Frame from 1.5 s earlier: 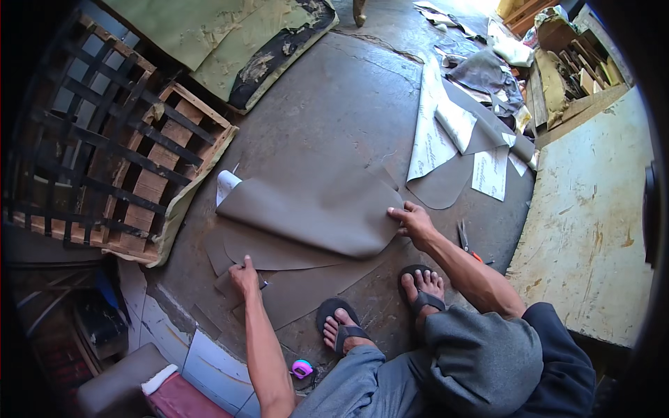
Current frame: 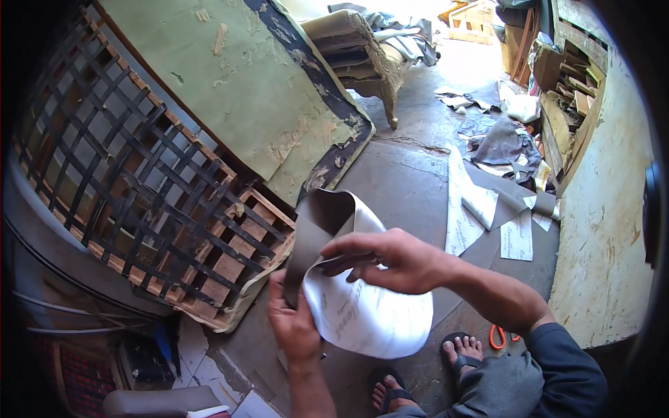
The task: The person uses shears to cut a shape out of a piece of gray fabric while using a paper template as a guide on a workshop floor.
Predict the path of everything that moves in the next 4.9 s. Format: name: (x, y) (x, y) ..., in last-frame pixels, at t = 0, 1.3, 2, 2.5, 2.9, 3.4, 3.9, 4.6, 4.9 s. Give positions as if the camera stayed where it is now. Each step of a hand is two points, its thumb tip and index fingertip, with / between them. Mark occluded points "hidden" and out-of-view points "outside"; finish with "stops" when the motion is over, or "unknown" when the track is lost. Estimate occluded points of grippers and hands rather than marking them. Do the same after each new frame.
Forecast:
rounded gray fabric piece with white printed backing: (355, 282) (325, 295) (343, 286) (366, 266) (334, 279) (323, 264) (329, 253) (376, 312) (377, 314)
left hand: (308, 278)/(299, 268) (260, 309)/(258, 299) (269, 299)/(270, 292) (315, 265)/(297, 248) (200, 248)/(204, 242) (175, 297)/(179, 289) (204, 292)/(202, 278) (333, 370)/(331, 368) (336, 374)/(335, 376)
right hand: (356, 269)/(331, 253) (399, 251)/(404, 235) (397, 209)/(394, 204) (366, 221)/(367, 212) (418, 255)/(411, 246) (409, 214)/(402, 206) (406, 193)/(396, 199) (446, 298)/(449, 297) (448, 304)/(451, 302)

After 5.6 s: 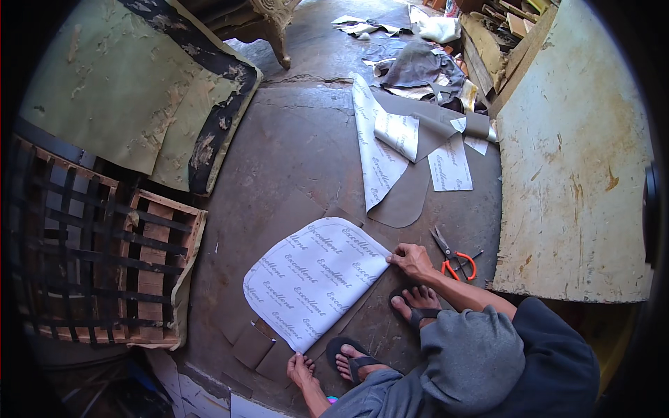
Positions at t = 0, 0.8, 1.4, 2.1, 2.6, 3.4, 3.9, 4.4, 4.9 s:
rounded gray fabric piece with white printed backing: (314, 280) (319, 280) stops
right hand: (389, 255)/(394, 253) (397, 253)/(401, 253) (400, 252)/(403, 252) (403, 256)/(407, 256) (393, 248)/(405, 244) (394, 246)/(401, 245) (388, 247)/(393, 244) (383, 248)/(390, 246) (404, 257)/(407, 243)

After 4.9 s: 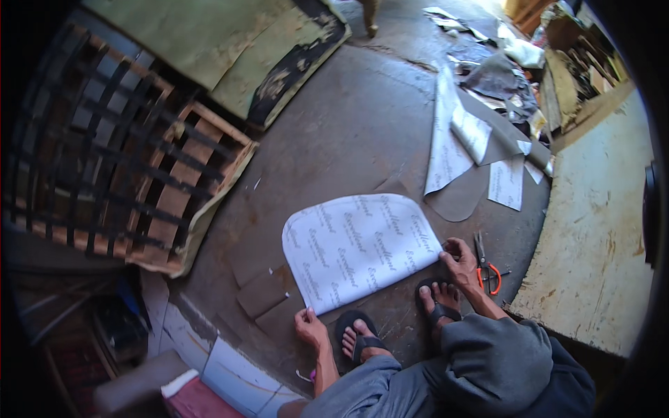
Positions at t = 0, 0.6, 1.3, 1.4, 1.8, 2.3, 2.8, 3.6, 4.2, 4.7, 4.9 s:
rounded gray fabric piece with white printed backing: (359, 249) (361, 247) (354, 243) (352, 240) (367, 228) (358, 228) (353, 233) (385, 239) (354, 266) (329, 265) (291, 224)
orange-handled shears: (484, 266) (484, 266) (486, 270) (484, 268) (497, 265) (388, 246) (388, 256) (500, 230) stops
left hand: (309, 306)/(306, 309) (317, 309)/(322, 310) (302, 289)/(304, 293) (301, 277)/(304, 284) (308, 246)/(305, 245) (329, 238)/(298, 222) (337, 245)/(299, 226) (334, 270)/(332, 258) (359, 258)/(344, 241) (278, 253)/(274, 241) (181, 260)/(173, 248)
right hand: (443, 251)/(449, 239) (446, 252)/(447, 252) (432, 288)/(443, 279) (429, 286)/(441, 277) (440, 282)/(453, 271) (397, 269)/(406, 223) (396, 273)/(400, 237) (402, 220)/(392, 200) (373, 282)/(361, 253) (348, 254)/(339, 241) (325, 167)/(314, 161)

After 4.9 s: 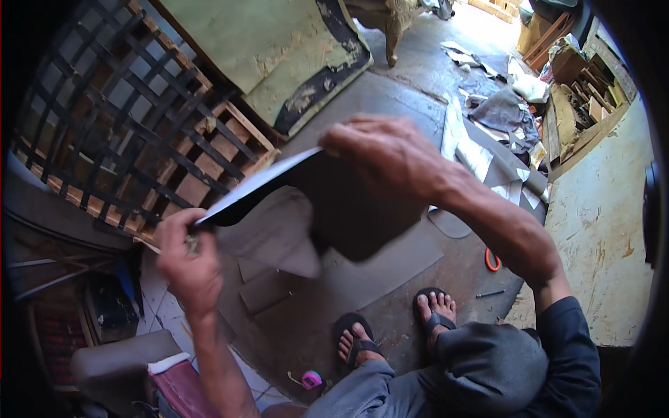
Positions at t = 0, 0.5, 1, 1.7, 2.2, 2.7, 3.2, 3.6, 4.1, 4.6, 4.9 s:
rounded gray fabric piece with white printed backing: (314, 204) (327, 243) (326, 242) (326, 248) (327, 250) (325, 255) (331, 255) stops
left hand: (200, 229)/(196, 215) (311, 321)/(312, 314) (257, 309)/(254, 313) (254, 324)/(253, 319) (256, 325)/(257, 318) (255, 329)/(255, 322) (258, 331)/(255, 329) (260, 334)/(255, 333) (271, 330)/(267, 327) (261, 320)/(258, 321) (262, 320)/(258, 321)
right hand: (349, 158)/(341, 152) (393, 285)/(386, 277) (412, 236)/(422, 223) (412, 229)/(422, 219) (413, 224)/(422, 217) (416, 227)/(420, 225) (420, 228)/(424, 226) stops

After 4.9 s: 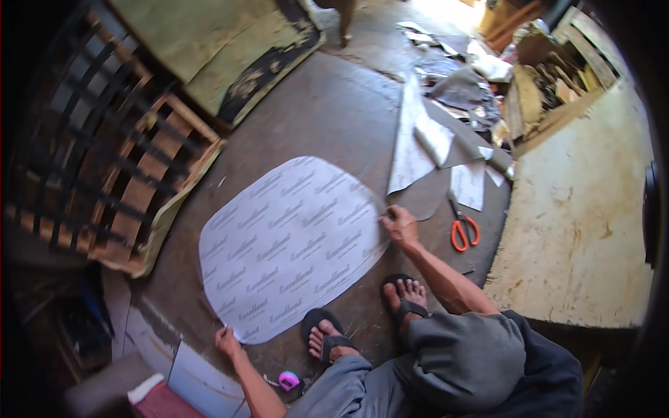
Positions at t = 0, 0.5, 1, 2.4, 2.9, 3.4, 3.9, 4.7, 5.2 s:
rounded gray fabric piece with white printed backing: (290, 247) (288, 248) (292, 249) (289, 247) (287, 248) (289, 247) (302, 241) stops
left hand: (229, 323)/(226, 325) (224, 324)/(223, 326) (227, 324)/(224, 324) (219, 325)/(219, 325) (222, 325)/(220, 327) (226, 325)/(226, 325) (235, 317)/(234, 316) (278, 282)/(265, 268) (268, 286)/(253, 272)
right hand: (382, 216)/(388, 209) (377, 219)/(381, 219) (386, 216)/(390, 217) (382, 213)/(387, 212) (383, 214)/(388, 210) (380, 211)/(388, 206) (402, 212)/(407, 212) (345, 250)/(339, 226) (376, 236)/(379, 214)

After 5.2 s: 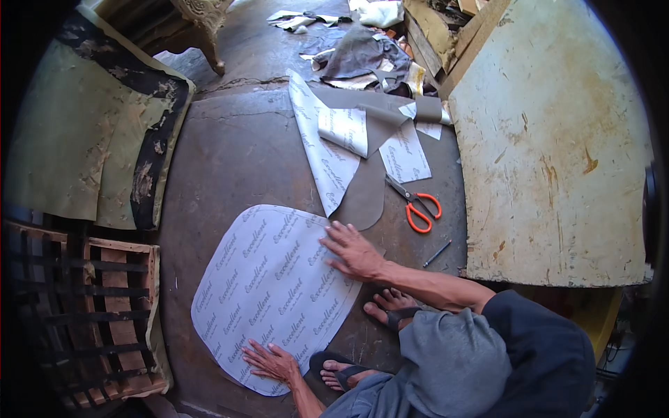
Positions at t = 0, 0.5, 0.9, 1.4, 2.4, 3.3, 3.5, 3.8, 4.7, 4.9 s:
dark pen: (437, 254) (429, 256) (343, 266) (350, 276) (358, 242) (362, 243) (365, 238) (333, 273) hidden hidden
left hand: (269, 345)/(250, 340) (299, 287)/(295, 269) (317, 232)/(320, 229) (313, 226)/(308, 228) (334, 271)/(338, 248) (339, 269)/(343, 245) (337, 270)/(341, 245) (317, 294)/(303, 277) (270, 361)/(251, 366) unknown
right hand: (335, 261)/(327, 238) (433, 261)/(432, 253) (346, 267)/(339, 249) (352, 280)/(340, 258) (349, 240)/(347, 236) (352, 242)/(350, 237) (352, 238)/(350, 230) (329, 267)/(318, 257) (236, 377)/(234, 374) (238, 375)/(238, 373)

